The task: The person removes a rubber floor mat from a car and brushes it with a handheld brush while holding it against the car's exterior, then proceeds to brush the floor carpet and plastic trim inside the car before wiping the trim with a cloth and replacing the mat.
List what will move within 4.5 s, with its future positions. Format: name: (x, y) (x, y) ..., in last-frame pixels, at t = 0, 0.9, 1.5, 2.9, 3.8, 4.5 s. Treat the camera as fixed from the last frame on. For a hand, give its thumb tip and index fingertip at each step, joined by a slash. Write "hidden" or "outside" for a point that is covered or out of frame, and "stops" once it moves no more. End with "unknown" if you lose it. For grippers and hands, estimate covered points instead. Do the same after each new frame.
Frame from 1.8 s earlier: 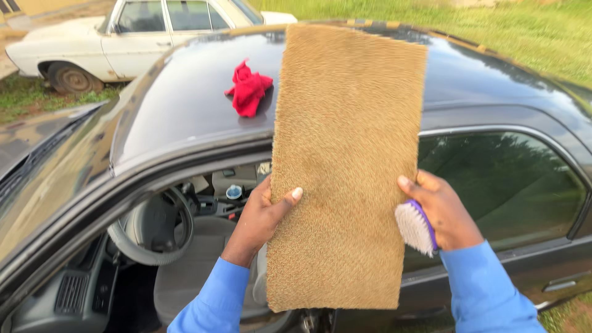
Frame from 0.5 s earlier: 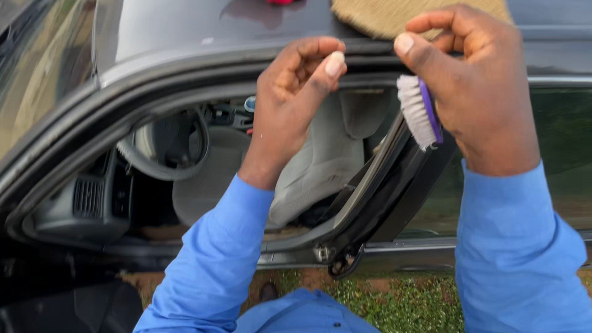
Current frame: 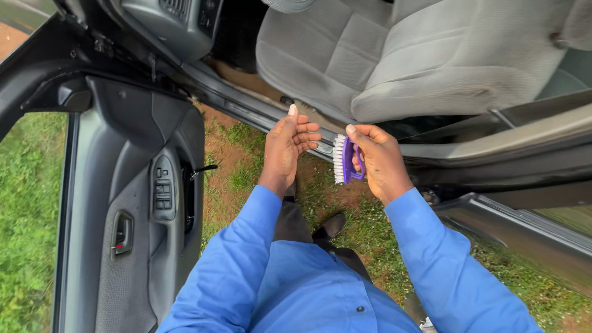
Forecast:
purple scrub brush: (346, 159) (271, 135) (272, 138) (250, 71) (261, 115) (288, 208)
black rubber floor mat: (237, 37) (237, 37) (239, 51) (246, 47) (248, 69) (276, 123)
left hand: (291, 109)/(307, 120) (250, 87)/(253, 93) (243, 72)/(245, 71) (232, 81)/(232, 81) (236, 112)/(232, 107) (243, 185)/(233, 181)
right hand: (351, 129)/(349, 136) (278, 129)/(279, 125) (278, 133)/(278, 130) (247, 44)/(257, 43) (258, 95)/(264, 99) (290, 182)/(292, 186)

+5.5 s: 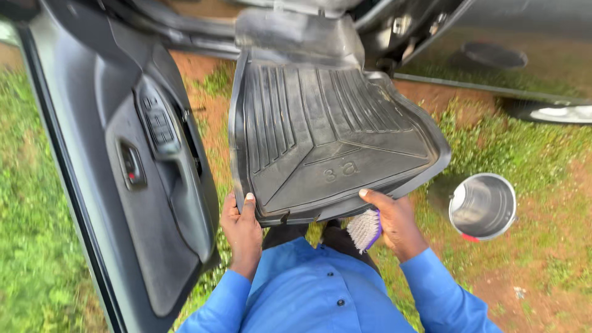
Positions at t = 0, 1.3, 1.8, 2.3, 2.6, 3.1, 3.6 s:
purple scrub brush: (366, 230) (316, 246) (357, 231) (435, 142) outside outside hidden
black rubber floor mat: (324, 125) (279, 151) (260, 179) (347, 130) outside outside outside
left hand: (249, 194)/(248, 186) (271, 171)/(267, 161) (285, 182)/(281, 180) (342, 84)/(323, 82) outside unknown
right hand: (365, 193)/(363, 178) (308, 199)/(302, 216) (363, 215)/(363, 198) (431, 155)/(436, 121) outside unknown

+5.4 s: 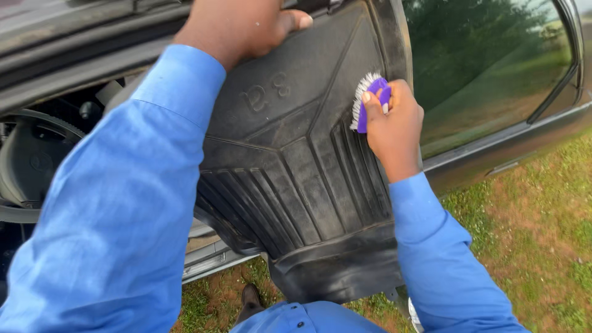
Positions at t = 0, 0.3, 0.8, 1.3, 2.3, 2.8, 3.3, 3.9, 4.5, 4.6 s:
purple scrub brush: (371, 102) (367, 99) (321, 43) (296, 63) (272, 93) (227, 125) (242, 116) (286, 144) (329, 155) (322, 149)
black rubber floor mat: hidden (303, 166) (282, 172) (283, 172) (305, 171) (319, 160) (312, 165) (312, 157) (310, 156) (308, 153)
right hand: (363, 89)/(380, 93) (361, 89)/(377, 92) (300, 66)/(311, 60) (290, 77)/(299, 69) (267, 100)/(278, 100) (230, 125)/(239, 121) (239, 128)/(242, 123) (274, 147)/(283, 145) (315, 152)/(323, 150) (310, 150)/(317, 147)

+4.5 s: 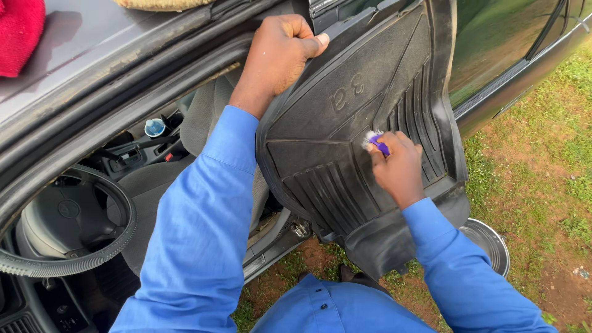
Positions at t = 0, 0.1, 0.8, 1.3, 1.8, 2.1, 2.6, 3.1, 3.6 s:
purple scrub brush: (376, 143) (368, 139) (401, 99) (406, 49) (408, 32) (354, 64) (385, 54) (436, 38) (417, 18)
black rubber floor mat: (361, 148) (358, 146) (359, 147) (356, 142) (355, 148) (361, 153) (363, 150) (381, 141) (378, 139)
left hand: (326, 40)/(308, 53) (324, 40)/(307, 52) (319, 46)/(300, 63) (316, 44)/(297, 61) (310, 49)/(293, 64) (322, 50)/(292, 49) (376, 28)/outside (375, 22)/outside (367, 26)/outside
right hand: (361, 144)/(368, 140) (356, 142)/(363, 138) (389, 103)/(396, 101) (362, 72)/(380, 78) (377, 52)/(393, 54) (341, 74)/(357, 71) (376, 64)/(389, 56) (424, 32)/(436, 30) (401, 40)/(418, 26)

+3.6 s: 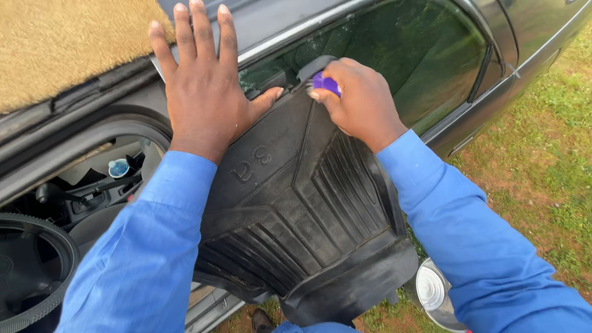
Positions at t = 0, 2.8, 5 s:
purple scrub brush: (324, 84) (353, 96) (324, 172)
black rubber floor mat: (296, 194) hidden (299, 211)
right hand: (313, 103)/(327, 91) (338, 85)/(344, 88) (314, 183)/(319, 178)

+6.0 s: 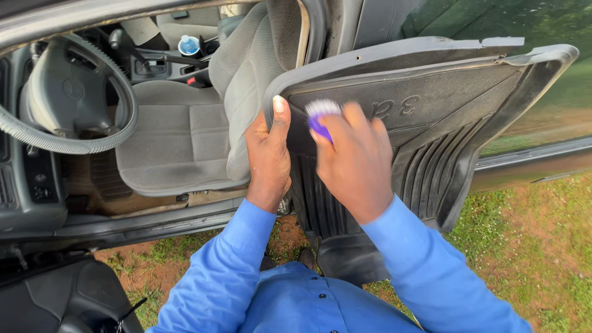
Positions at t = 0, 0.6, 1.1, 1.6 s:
purple scrub brush: (323, 119) (303, 111) (376, 167) (308, 105)
left hand: (278, 102)/(298, 103) (281, 93)/(299, 107) (283, 94)/(301, 92) (281, 80)/(302, 93)
right hand: (320, 137)/(325, 128) (299, 118)/(303, 111) (368, 170)/(375, 161) (298, 112)/(311, 102)

